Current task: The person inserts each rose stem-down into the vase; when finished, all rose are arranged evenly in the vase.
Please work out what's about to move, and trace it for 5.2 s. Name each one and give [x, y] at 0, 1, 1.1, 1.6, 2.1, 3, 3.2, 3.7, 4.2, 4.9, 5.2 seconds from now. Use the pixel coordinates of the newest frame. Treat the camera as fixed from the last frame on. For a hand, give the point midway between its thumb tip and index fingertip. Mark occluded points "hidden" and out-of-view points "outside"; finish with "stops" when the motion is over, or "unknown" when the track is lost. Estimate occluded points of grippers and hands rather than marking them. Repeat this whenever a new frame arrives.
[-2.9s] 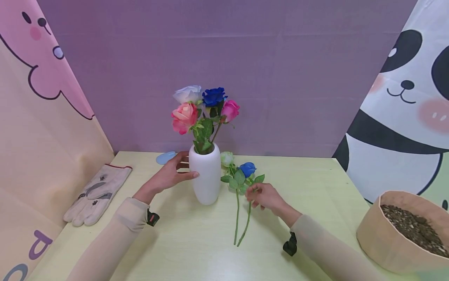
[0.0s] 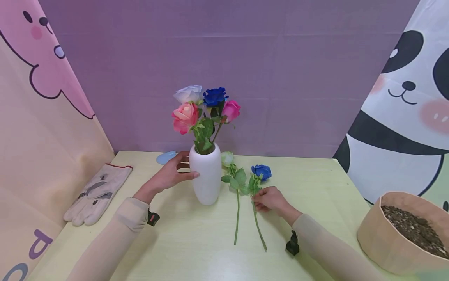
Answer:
blue rose with green stem: [253, 187] [257, 179] [258, 176] [263, 164] [269, 153] [278, 136] [279, 133] [279, 127] [280, 124] [273, 123] [262, 126]
right hand: [261, 198] [263, 184] [264, 182] [267, 169] [272, 156] [277, 139] [278, 135] [278, 130] [279, 126] [269, 127] [259, 130]

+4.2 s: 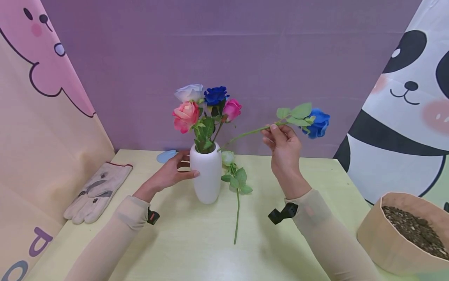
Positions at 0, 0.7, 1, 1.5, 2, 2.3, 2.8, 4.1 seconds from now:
blue rose with green stem: [281, 123] [274, 123] [263, 126] [249, 130] [247, 130] [246, 130] [240, 126] [233, 118]
right hand: [280, 126] [270, 126] [260, 129] [245, 135] [243, 135] [241, 136] [238, 135] [226, 139]

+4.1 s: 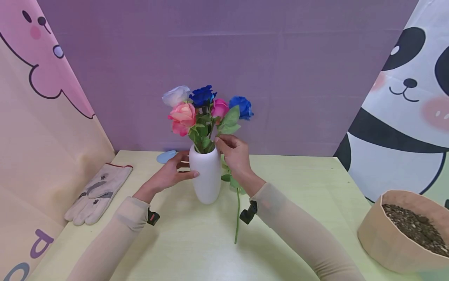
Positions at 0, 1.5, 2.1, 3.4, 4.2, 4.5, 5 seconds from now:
right hand: [225, 138] [223, 141] [232, 146] [246, 182] [247, 194] stops

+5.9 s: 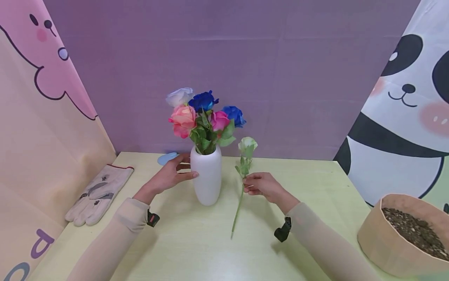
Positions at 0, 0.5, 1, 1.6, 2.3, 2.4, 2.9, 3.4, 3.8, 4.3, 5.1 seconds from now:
pale green-white rose with stem: [244, 176] [252, 164] [262, 152] [268, 143] [274, 132] [273, 130] [276, 127] [264, 126] [252, 128] [247, 127] [243, 124]
right hand: [252, 179] [259, 168] [266, 156] [273, 145] [277, 133] [277, 132] [275, 128] [261, 131] [250, 135] [243, 133] [241, 131]

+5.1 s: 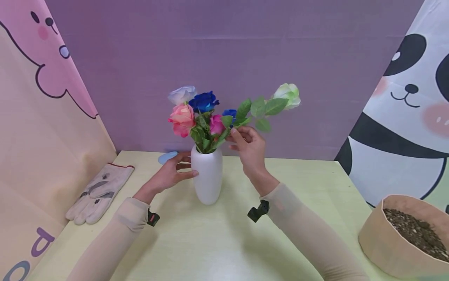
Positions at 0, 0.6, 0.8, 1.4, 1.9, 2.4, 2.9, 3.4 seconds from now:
pale green-white rose with stem: [243, 124] [240, 124] [239, 124] [236, 126] [232, 126] [229, 129] stops
right hand: [241, 131] [240, 132] [239, 132] [237, 133] [234, 135] [230, 140] [228, 142] [228, 147]

